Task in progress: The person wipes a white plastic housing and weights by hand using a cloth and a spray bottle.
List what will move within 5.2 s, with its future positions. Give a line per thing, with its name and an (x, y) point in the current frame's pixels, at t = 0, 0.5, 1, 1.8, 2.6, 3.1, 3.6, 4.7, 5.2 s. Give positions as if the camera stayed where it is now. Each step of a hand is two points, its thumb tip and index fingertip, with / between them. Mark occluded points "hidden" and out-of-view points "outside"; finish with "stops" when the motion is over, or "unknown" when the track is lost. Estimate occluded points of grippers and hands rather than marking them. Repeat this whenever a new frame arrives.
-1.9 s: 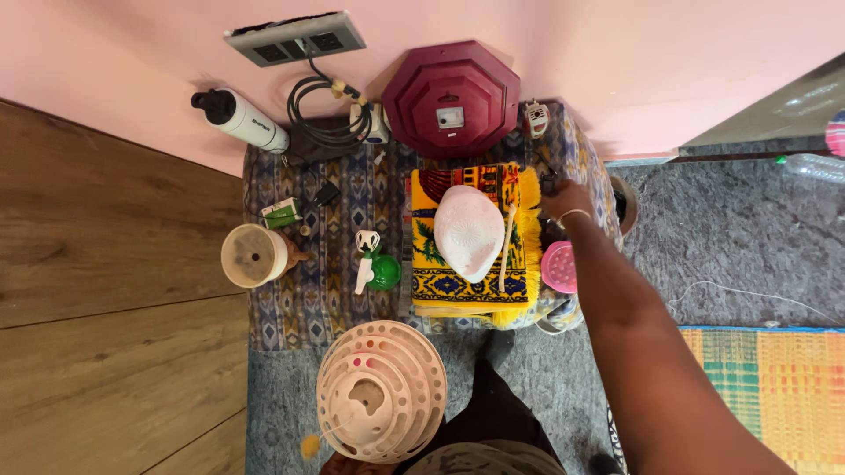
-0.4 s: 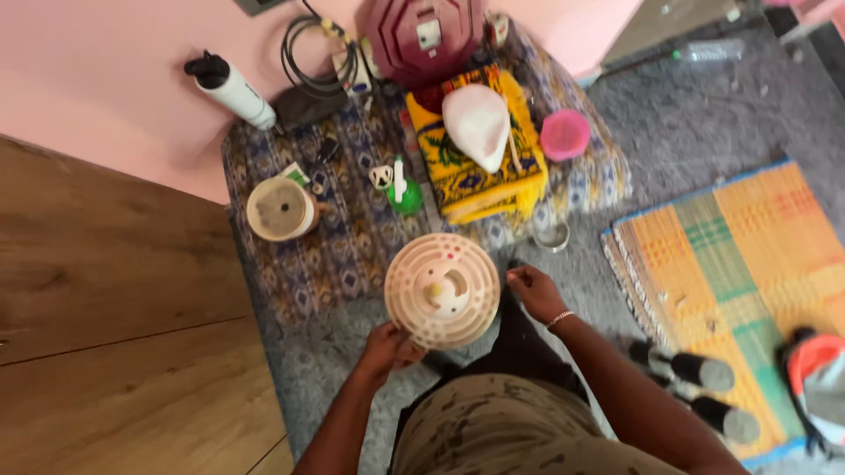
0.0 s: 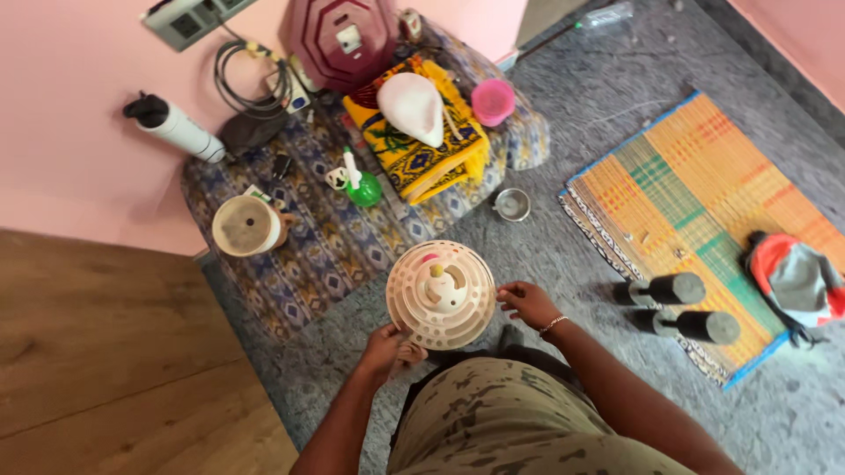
white tiered plastic housing: (441, 294) (494, 300) (510, 307) (473, 361) (465, 356) (471, 360) (461, 356) (480, 307) (545, 307)
orange cloth: (411, 352) (467, 362) (490, 384) (552, 442) outside (596, 472) outside (487, 431) (529, 378)
left hand: (409, 326)/(415, 331) (464, 333)/(468, 334) (483, 345)/(487, 348) (460, 353)/(459, 356) (432, 350)/(437, 357) (404, 329)/(421, 332) (398, 322)/(416, 319) (411, 296)/(428, 288) (462, 319)/(476, 313)
right hand: (502, 293)/(500, 293) (550, 323)/(544, 321) (496, 403)/(505, 376) (540, 397)/(549, 384) (537, 404)/(545, 386) (649, 426)/(644, 409) (566, 455)/(572, 425) (521, 430)/(521, 418) (463, 392)/(464, 364)

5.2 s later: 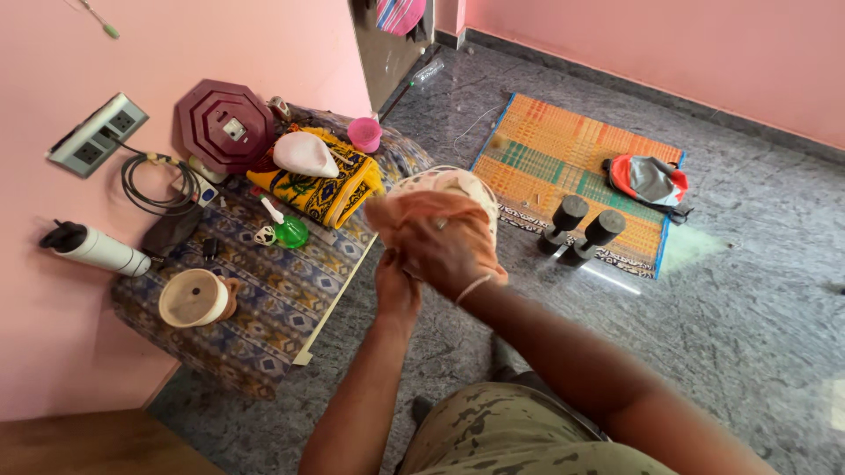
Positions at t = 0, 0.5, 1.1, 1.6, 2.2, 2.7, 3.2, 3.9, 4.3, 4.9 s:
white tiered plastic housing: (446, 205) (379, 209) (394, 233) (405, 240) (449, 283) (413, 260) (431, 228) (432, 229) (437, 235) (406, 261)
orange cloth: (442, 224) (537, 268) (432, 329) (444, 257) (463, 212) (477, 248) (428, 294) (533, 282) (481, 266) (446, 276)
left hand: (397, 246)/(405, 237) (339, 248)/(343, 234) (353, 262)/(359, 255) (375, 269)/(383, 259) (389, 268)/(405, 266) (361, 282)/(370, 271) (402, 255)/(414, 248) (397, 247)/(401, 239) (400, 263)/(406, 265) (385, 280)/(386, 286)
right hand: (408, 263)/(397, 239) (528, 237)/(530, 212) (443, 284)/(435, 278) (442, 226)/(448, 199) (450, 218)/(431, 205) (466, 227)/(464, 216) (417, 282)/(409, 261) (489, 245)/(484, 244) (475, 239)/(469, 241) (444, 275)/(451, 273)

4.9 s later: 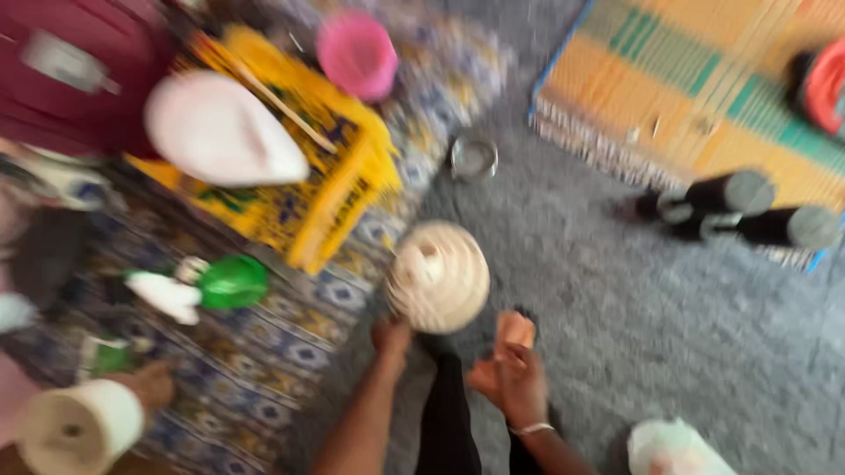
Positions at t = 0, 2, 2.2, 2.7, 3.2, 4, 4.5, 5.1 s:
white tiered plastic housing: (437, 277) (299, 282) hidden hidden hidden hidden hidden hidden
orange cloth: (502, 356) hidden (479, 317) (495, 347) (603, 404) outside outside outside
left hand: (404, 312)/(406, 319) (299, 281)/(305, 281) (312, 274)/(318, 275) (426, 311)/(429, 321) (607, 445)/(613, 428) outside/(825, 403) outside outside

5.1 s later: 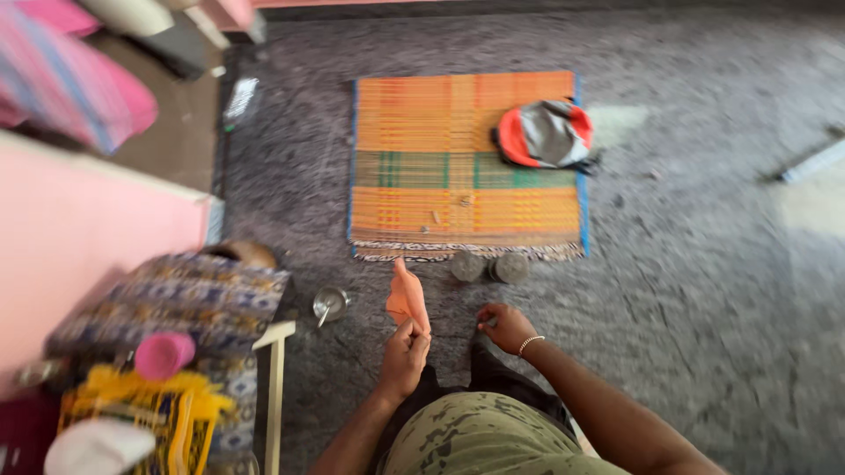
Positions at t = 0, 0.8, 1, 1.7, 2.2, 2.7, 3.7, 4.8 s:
orange cloth: (407, 301) (394, 372) (380, 392) (346, 440) (377, 462) (385, 428) outside outside
black dumbbell: (466, 267) (466, 267) (466, 267) (466, 267) (466, 267) (463, 265) (360, 467) outside
left hand: (428, 336)/(422, 346) (368, 417)/(361, 454) (352, 435)/(349, 445) (367, 450)/(363, 445) (395, 428)/(383, 426) (403, 402)/(395, 413) outside outside
right hand: (479, 326)/(480, 315) (399, 331)/(400, 324) (388, 352)/(389, 345) (418, 384)/(416, 357) (463, 290)/(466, 258) (446, 281)/(451, 246) outside outside

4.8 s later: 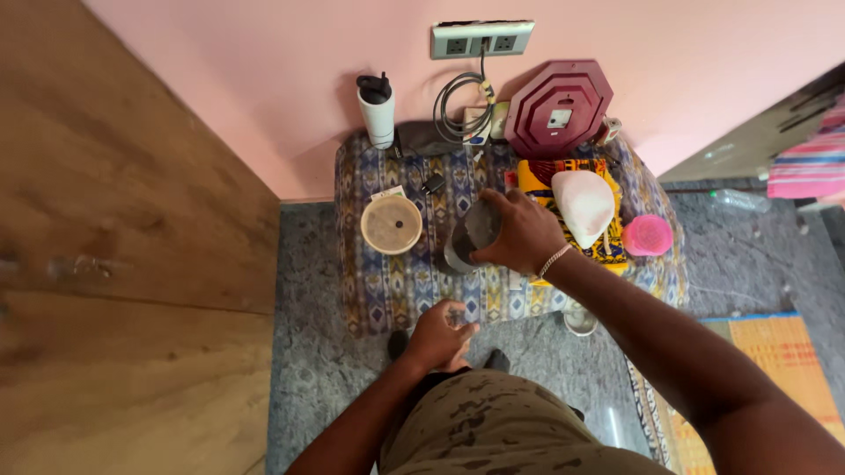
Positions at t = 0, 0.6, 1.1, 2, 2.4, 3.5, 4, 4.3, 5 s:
orange cloth: (456, 356) (370, 332) (459, 324) (455, 296) (407, 259) stops
black dumbbell: (471, 237) (463, 213) (480, 213) (480, 213) (480, 213) (480, 213) (480, 222) (475, 222) (549, 378)
green spray bottle: (504, 245) (504, 245) (504, 245) (504, 245) (509, 247) (523, 256) (551, 375) (542, 440) outside
left hand: (476, 326)/(461, 305) (444, 316)/(434, 303) (477, 317)/(482, 307) (447, 267)/(442, 255) (389, 218)/(375, 206) (390, 235)/(355, 207) (462, 252)/(451, 224) (483, 253)/(477, 228) (560, 398)/(596, 387)
right hand: (475, 260)/(481, 192) (453, 231)/(484, 161) (462, 335)/(461, 315) (492, 294)/(492, 279) (484, 300)/(486, 296) (536, 251)/(548, 248) (605, 341)/(579, 330) (584, 418)/(581, 386) outside

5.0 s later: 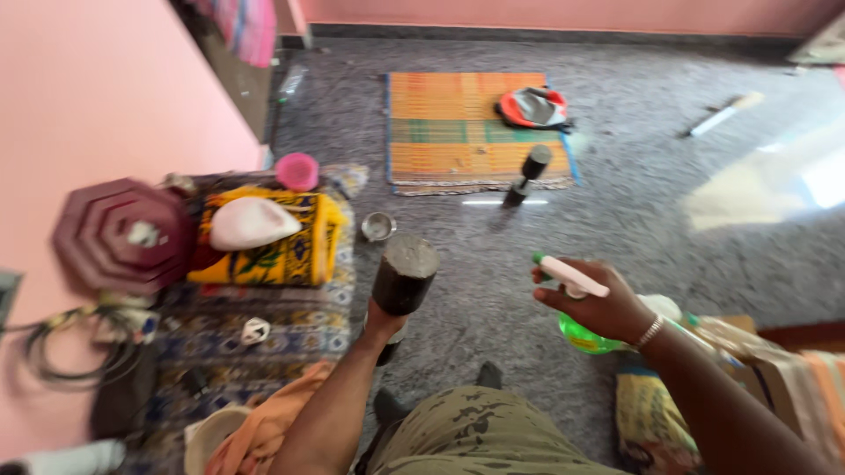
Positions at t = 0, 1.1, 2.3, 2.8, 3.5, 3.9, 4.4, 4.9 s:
black dumbbell: (396, 297) (549, 258) (548, 268) (547, 257) (517, 228) (498, 222) (518, 215) (544, 221)
green spray bottle: (584, 310) (698, 319) (828, 219) (729, 263) (677, 300) (671, 305) (668, 299) (707, 256)
left hand: (416, 286)/(408, 256) (567, 246)/(568, 224) (550, 286)/(557, 258) (546, 272)/(537, 281) (527, 222)/(521, 231) (509, 230)/(506, 228) (530, 223)/(527, 229) (543, 211)/(537, 219)
right hand: (540, 300)/(538, 276) (639, 308)/(641, 300) (742, 226)/(740, 220) (668, 260)/(668, 255) (622, 289)/(619, 276) (618, 294)/(620, 287) (614, 289)/(620, 286) (642, 262)/(641, 257)

